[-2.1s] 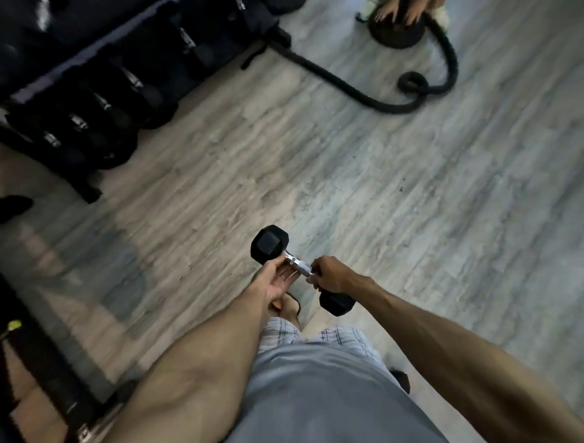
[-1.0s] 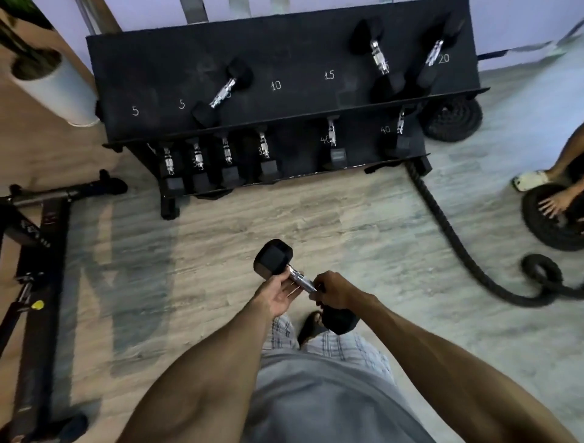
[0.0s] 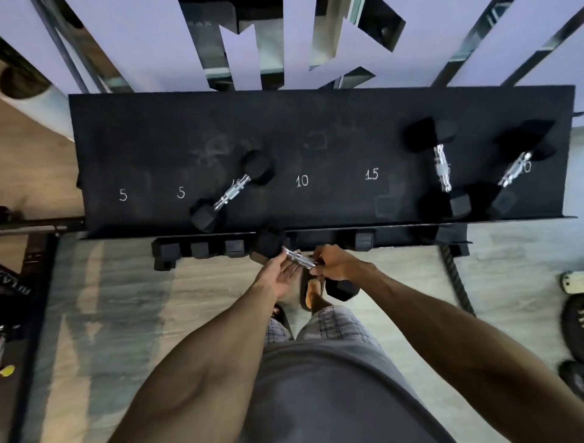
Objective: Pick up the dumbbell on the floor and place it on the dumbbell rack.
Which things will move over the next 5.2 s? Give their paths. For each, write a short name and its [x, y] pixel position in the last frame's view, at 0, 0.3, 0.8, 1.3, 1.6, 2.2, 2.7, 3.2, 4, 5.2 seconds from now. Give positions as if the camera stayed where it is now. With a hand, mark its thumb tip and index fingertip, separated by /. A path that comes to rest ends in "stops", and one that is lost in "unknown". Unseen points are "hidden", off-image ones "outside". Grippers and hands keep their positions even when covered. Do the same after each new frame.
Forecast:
small black hex dumbbell: [302, 261] [308, 222] [298, 206] [295, 211] stops
left hand: [289, 250]/[295, 253] [292, 213]/[301, 213] [285, 203]/[291, 199] [294, 217]/[296, 216] [297, 243]/[301, 247] [320, 364]/[316, 368] outside outside outside outside
right hand: [315, 272]/[316, 264] [321, 227]/[320, 223] [312, 204]/[311, 202] [320, 201]/[313, 201] [341, 250]/[341, 251] outside outside outside outside outside

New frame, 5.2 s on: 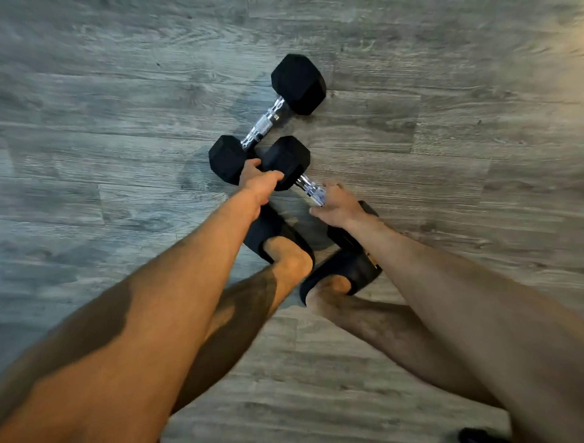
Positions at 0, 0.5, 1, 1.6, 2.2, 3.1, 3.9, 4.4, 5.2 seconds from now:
large black hex dumbbell: [316, 194] [315, 189] [332, 242] hidden hidden outside outside outside outside
left hand: [283, 175]/[261, 161] [288, 172]/[262, 151] [285, 245]/[244, 187] unknown
right hand: [311, 209]/[323, 190] [301, 194]/[309, 197] [306, 244]/[319, 245] unknown

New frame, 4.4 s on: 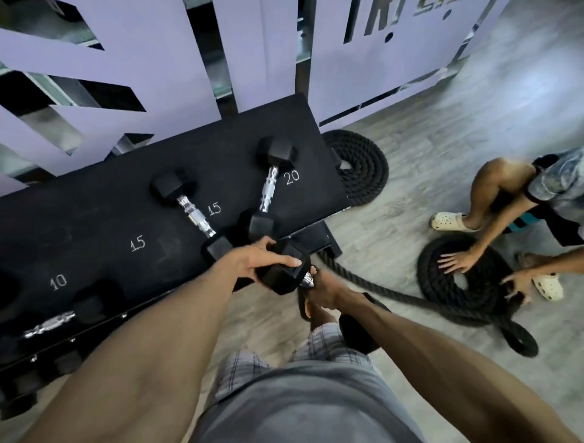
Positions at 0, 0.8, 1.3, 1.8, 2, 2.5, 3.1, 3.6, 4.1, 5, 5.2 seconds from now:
large black hex dumbbell: [324, 290] [319, 162] [313, 162] [309, 156] [312, 159] [308, 147] stops
left hand: [299, 267]/[282, 249] [317, 97]/[303, 91] [307, 101]/[294, 98] [297, 108]/[288, 94] [310, 124]/[313, 115] [329, 314]/[334, 309] outside outside outside outside outside
right hand: [300, 296]/[308, 293] [304, 140]/[310, 145] [301, 147]/[302, 147] [310, 154]/[314, 151] [317, 171]/[318, 174] [338, 370]/[341, 365] outside outside outside outside outside

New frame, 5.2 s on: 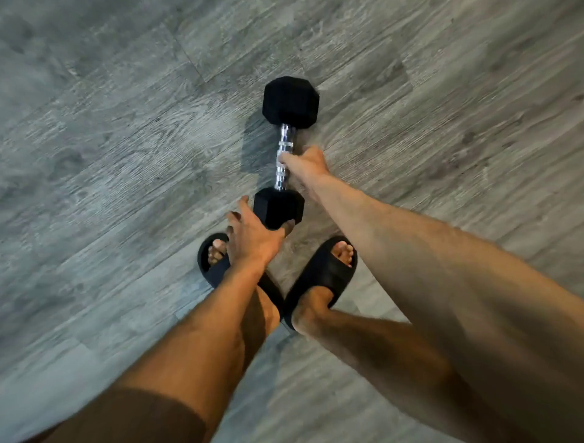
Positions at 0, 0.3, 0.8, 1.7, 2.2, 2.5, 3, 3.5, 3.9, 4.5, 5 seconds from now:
medium black hex dumbbell: [285, 157] [284, 158] [357, 221] outside outside outside outside outside outside outside outside
left hand: [294, 222]/[248, 197] [304, 212]/[265, 188] [334, 316]/[314, 243] unknown
right hand: [279, 158]/[294, 155] [268, 148]/[272, 152] [362, 197]/[365, 207] outside outside outside outside outside outside outside outside

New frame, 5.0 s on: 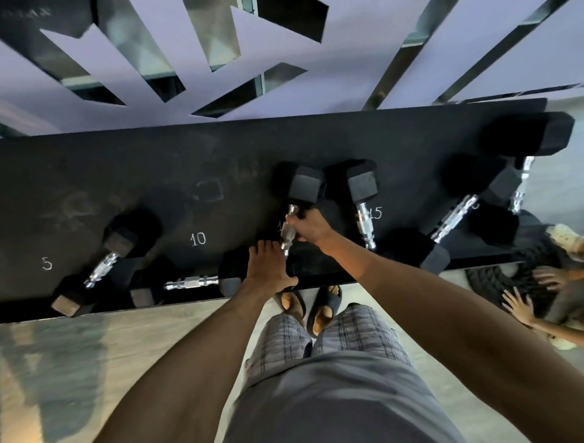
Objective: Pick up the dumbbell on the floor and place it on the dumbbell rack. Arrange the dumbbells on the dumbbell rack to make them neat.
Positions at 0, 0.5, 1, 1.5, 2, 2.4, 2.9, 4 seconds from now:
large black hex dumbbell: [521, 185] [521, 185] [521, 185] [524, 184] [511, 183] [510, 182] [508, 183] [520, 179]
large black hex dumbbell: [454, 218] [454, 218] [454, 218] [456, 217] [445, 216] [442, 213] [451, 214] [451, 207]
left hand: [298, 278]/[275, 247] [343, 270]/[336, 266] [473, 241]/[471, 246] [474, 212]/[450, 200] [469, 208]/[443, 204] [451, 198]/[449, 198] [461, 212]/[455, 224] [536, 161]/[535, 165]
right hand: [286, 218]/[286, 225] [378, 257]/[374, 262] [506, 241]/[496, 247] [531, 184]/[532, 184] [506, 178]/[513, 184] [506, 179]/[512, 183] [508, 190]/[507, 189] [514, 189]/[511, 187]

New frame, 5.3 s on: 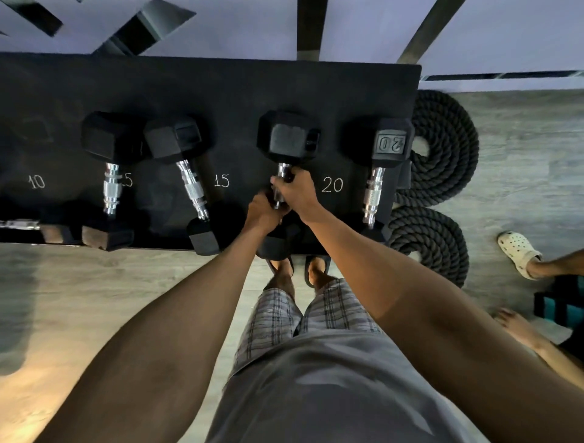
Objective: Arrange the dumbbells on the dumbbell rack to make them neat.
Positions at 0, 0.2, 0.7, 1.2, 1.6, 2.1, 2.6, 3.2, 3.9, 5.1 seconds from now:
medium black hex dumbbell: [193, 188] [193, 188] [193, 188] [193, 188] [192, 189] [196, 189] [215, 174] [213, 193] stops
left hand: [288, 207]/[278, 198] [286, 205]/[283, 194] [291, 200]/[290, 195] [276, 205]/[270, 197] [191, 187]/[187, 191] [199, 165]/[197, 168] [222, 150]/[222, 157] [208, 177]/[205, 187] [175, 218]/[177, 222] [119, 189]/[125, 191]
right hand: [273, 181]/[278, 183] [274, 179]/[279, 182] [277, 179]/[282, 182] [289, 183]/[298, 180] [231, 210]/[233, 205] [198, 210]/[207, 205] [210, 194]/[220, 190] [223, 214]/[228, 204] [209, 218]/[205, 213] [99, 157]/[109, 165]

